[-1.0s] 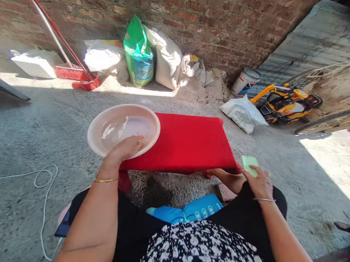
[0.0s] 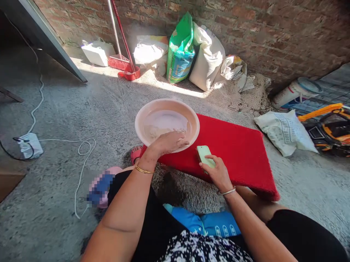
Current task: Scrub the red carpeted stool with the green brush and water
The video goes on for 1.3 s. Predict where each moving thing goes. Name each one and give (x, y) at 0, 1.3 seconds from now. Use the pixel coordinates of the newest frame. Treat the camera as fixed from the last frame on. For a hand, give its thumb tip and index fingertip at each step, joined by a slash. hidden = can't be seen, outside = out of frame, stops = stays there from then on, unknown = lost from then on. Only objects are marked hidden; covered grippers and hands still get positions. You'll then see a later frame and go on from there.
light green scrub brush: (206, 156) (199, 150)
left hand: (188, 143)/(184, 143) (179, 147)/(184, 146)
right hand: (200, 162)/(203, 157) (198, 152)/(198, 149)

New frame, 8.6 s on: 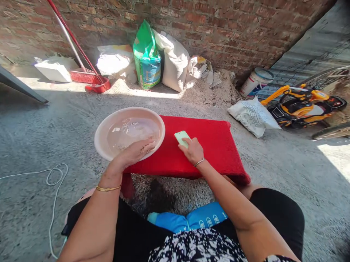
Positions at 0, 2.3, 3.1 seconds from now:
light green scrub brush: (183, 138) (214, 176) (199, 163)
right hand: (179, 145)/(182, 139) (216, 183)/(211, 174) (199, 174)/(198, 163)

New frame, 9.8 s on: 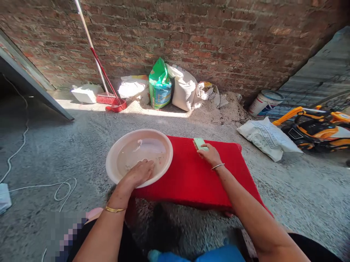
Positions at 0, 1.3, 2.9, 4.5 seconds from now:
light green scrub brush: hidden (208, 170) (188, 190) (255, 182)
left hand: (150, 169)/(153, 166) (152, 169)/(155, 164) (154, 170)/(156, 164) (160, 166)/(158, 166)

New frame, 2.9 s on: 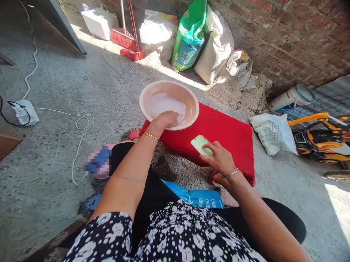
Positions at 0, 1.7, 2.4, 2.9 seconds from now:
light green scrub brush: (202, 146) (252, 158) (260, 167) hidden
left hand: (175, 123)/(176, 120) (184, 120)/(179, 121) (190, 123)/(181, 123) (187, 124)/(182, 123)
right hand: (201, 155)/(201, 149) (254, 156)/(249, 158) (258, 168)/(260, 167) unknown

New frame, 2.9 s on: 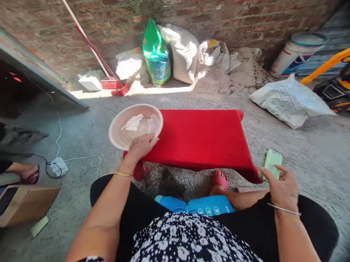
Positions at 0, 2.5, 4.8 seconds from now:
light green scrub brush: hidden (199, 105) (198, 118)

